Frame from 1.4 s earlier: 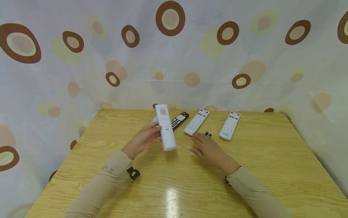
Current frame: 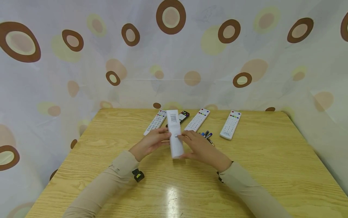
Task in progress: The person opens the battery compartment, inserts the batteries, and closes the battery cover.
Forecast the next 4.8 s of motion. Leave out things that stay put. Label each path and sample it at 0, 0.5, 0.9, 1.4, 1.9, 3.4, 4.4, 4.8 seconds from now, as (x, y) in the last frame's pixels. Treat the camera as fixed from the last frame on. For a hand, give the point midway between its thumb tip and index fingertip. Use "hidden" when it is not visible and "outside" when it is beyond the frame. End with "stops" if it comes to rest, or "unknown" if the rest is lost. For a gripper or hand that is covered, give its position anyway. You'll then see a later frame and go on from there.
white battery cover: (177, 146) (179, 148) (180, 149) (179, 148) (179, 148) (180, 146) (189, 148) (189, 160)
right hand: (183, 146) (184, 147) (184, 149) (184, 148) (184, 148) (183, 143) (198, 151) (198, 160)

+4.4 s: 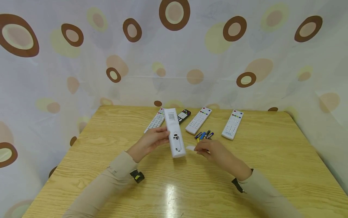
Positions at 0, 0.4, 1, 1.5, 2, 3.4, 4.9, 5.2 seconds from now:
white remote control: (174, 132) (174, 132) (175, 133) (174, 133) (175, 134) (176, 136) (180, 136) (179, 135)
white battery cover: (191, 148) (191, 159) (194, 162) stops
blue battery: hidden (209, 146) (209, 146) (209, 146) (209, 146) (209, 143) (181, 147) (180, 149)
left hand: (174, 130) (174, 130) (174, 130) (174, 131) (174, 131) (175, 132) (180, 134) (179, 133)
right hand: (199, 150) (199, 159) (203, 165) (203, 163) (211, 145) (213, 142) (185, 140) (183, 143)

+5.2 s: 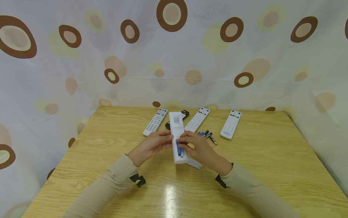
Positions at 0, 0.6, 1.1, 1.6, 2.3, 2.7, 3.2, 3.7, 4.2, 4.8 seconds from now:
blue battery: (202, 134) (202, 134) (202, 134) (202, 134) hidden hidden (198, 132) (192, 135) (184, 146) (183, 146)
right hand: (182, 143) (181, 152) (181, 153) (202, 133) (202, 135) (202, 137) (203, 133) (197, 134) (188, 148) (188, 152)

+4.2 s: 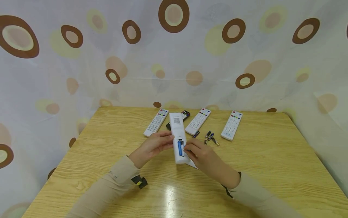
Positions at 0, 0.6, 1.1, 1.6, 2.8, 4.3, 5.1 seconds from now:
white battery cover: (192, 165) (192, 165) (192, 165) (192, 165) (192, 165) (200, 149) (193, 148)
right hand: (189, 149) (189, 153) (191, 148) (192, 149) (192, 145) (205, 149) (197, 139)

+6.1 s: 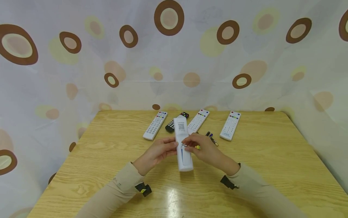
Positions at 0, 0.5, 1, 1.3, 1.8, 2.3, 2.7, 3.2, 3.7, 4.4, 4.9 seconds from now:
white remote control: (183, 142) (182, 143) (183, 142) (182, 140) (181, 137) (180, 139) (176, 139) (170, 142) (162, 146) (150, 158) (146, 162)
left hand: (182, 139) (181, 139) (182, 139) (182, 137) (181, 134) (180, 136) (177, 138) (172, 139) (163, 143) (154, 154) (151, 161)
right hand: (188, 145) (190, 142) (191, 143) (190, 140) (183, 139) (183, 138) (181, 138) (179, 141) (172, 146) (160, 158) (155, 162)

